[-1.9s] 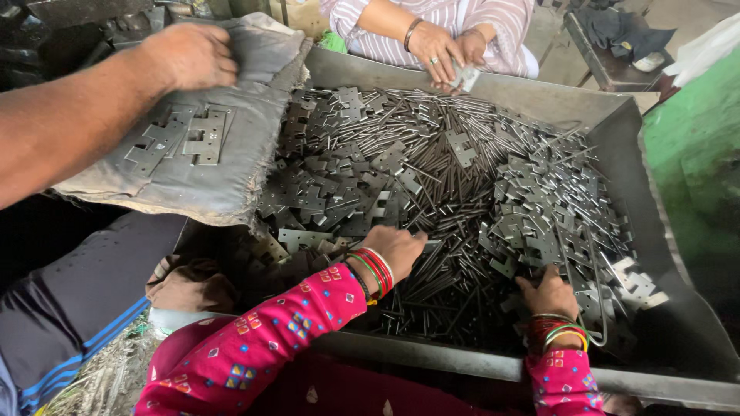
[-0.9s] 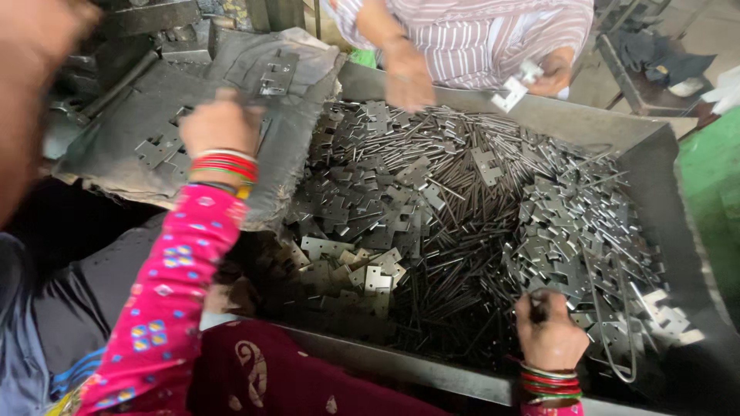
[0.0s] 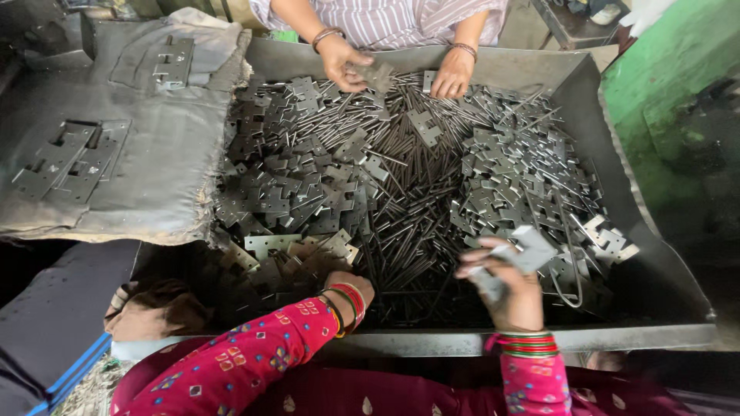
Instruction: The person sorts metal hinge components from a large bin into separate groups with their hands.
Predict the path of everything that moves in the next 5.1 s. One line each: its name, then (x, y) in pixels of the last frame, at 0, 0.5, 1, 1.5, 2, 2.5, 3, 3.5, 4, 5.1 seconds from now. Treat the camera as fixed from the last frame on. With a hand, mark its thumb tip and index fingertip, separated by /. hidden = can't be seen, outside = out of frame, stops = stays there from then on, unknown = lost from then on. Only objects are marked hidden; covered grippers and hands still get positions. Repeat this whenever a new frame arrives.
notched steel hinge leaf: (339, 250) (364, 247) (383, 203) (368, 184) (165, 126) (135, 154) stops
notched steel hinge leaf: (515, 257) (401, 280) (460, 282) (440, 265) hidden hidden hidden hidden hidden hidden
notched steel hinge leaf: hidden hidden hidden hidden hidden hidden hidden (363, 240) (339, 212) (378, 236)
notched steel hinge leaf: hidden hidden hidden hidden hidden (478, 258) (514, 283) (483, 265) (459, 251) hidden
left hand: (357, 301)/(357, 298) (371, 242)/(363, 232) (374, 201)/(377, 196) (343, 215)/(346, 198) (162, 139)/(137, 116) (345, 255)/(342, 246) (345, 261)/(340, 261) (365, 233)/(358, 222) (354, 181)/(356, 184) (385, 251)/(389, 231)
right hand: (489, 267)/(482, 244) (404, 291)/(405, 278) (469, 257)/(453, 248) (436, 273)/(442, 253) (484, 282)/(505, 264) (505, 261)/(501, 260) (525, 264)/(509, 261) (374, 314)/(378, 302) (442, 260)/(437, 250) (487, 288)/(510, 276)

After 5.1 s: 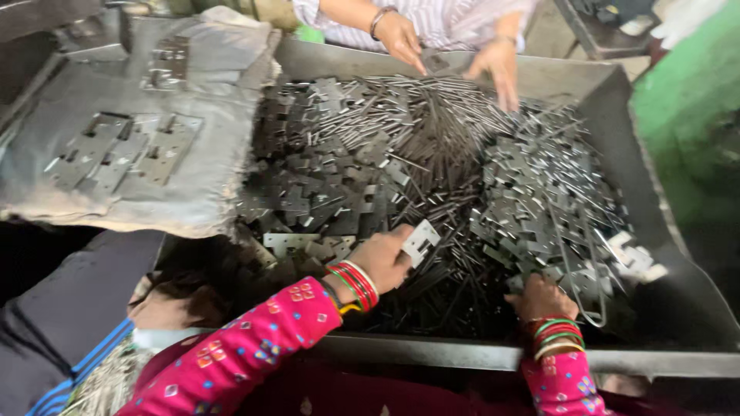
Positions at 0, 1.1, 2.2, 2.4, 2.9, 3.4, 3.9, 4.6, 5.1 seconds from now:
notched steel hinge leaf: (420, 242) (213, 89) (195, 144) (195, 144) (195, 144) hidden hidden hidden hidden
notched steel hinge leaf: hidden hidden (366, 254) (363, 261) (406, 219) (413, 221) (426, 254) (326, 135) (175, 139)
notched steel hinge leaf: hidden (510, 278) (385, 289) (417, 280) (499, 282) (461, 294) hidden hidden hidden
notched steel hinge leaf: hidden hidden hidden hidden hidden hidden hidden (503, 252) (478, 256)
left hand: (404, 255)/(410, 235) (233, 115)/(213, 103) (360, 252)/(355, 241) (365, 254)/(362, 245) (390, 198)/(397, 191) (406, 241)/(405, 224) (412, 262)/(414, 242) (303, 169)/(307, 149) (256, 137)/(229, 113)
right hand: (505, 298)/(530, 286) (491, 279)/(500, 268) (390, 303)/(399, 298) (408, 289)/(418, 279) (517, 261)/(507, 261) (473, 267)/(455, 262) (479, 255)/(496, 244) (532, 245)/(528, 247) (505, 254)/(502, 248)

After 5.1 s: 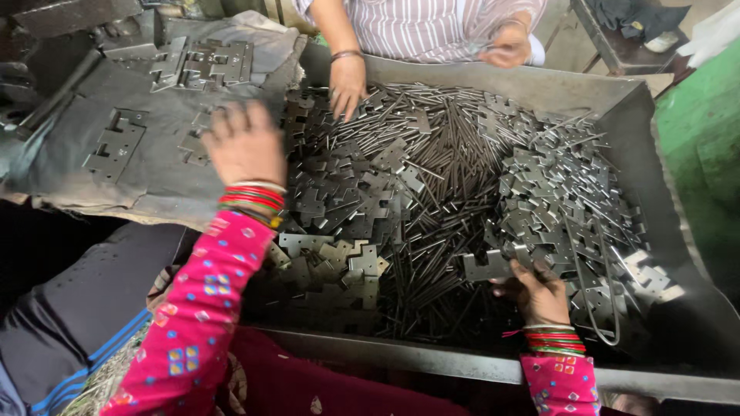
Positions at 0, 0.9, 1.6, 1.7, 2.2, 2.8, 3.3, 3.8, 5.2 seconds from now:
notched steel hinge leaf: (201, 136) (118, 150) stops
notched steel hinge leaf: (491, 265) (399, 268) (407, 194) (405, 186) (433, 247) (215, 108) (206, 141) stops
notched steel hinge leaf: hidden hidden (509, 283) (499, 291) (457, 263) hidden hidden hidden hidden
notched steel hinge leaf: hidden hidden hidden hidden hidden (526, 218) (513, 246) (528, 235) hidden
left hand: (277, 138)/(253, 114) (381, 259)/(375, 249) (385, 201)/(391, 178) (390, 204)/(399, 178) (418, 270)/(421, 245) (218, 130)/(211, 106) (382, 242)/(373, 236) (387, 266)/(385, 254) (400, 236)/(396, 228)
right hand: (519, 265)/(516, 258) (411, 282)/(414, 271) (528, 256)/(510, 256) (504, 260)/(493, 254) (452, 268)/(447, 254) (508, 236)/(520, 229) (512, 243)/(523, 233) (562, 261)/(560, 251) (441, 297)/(447, 275)

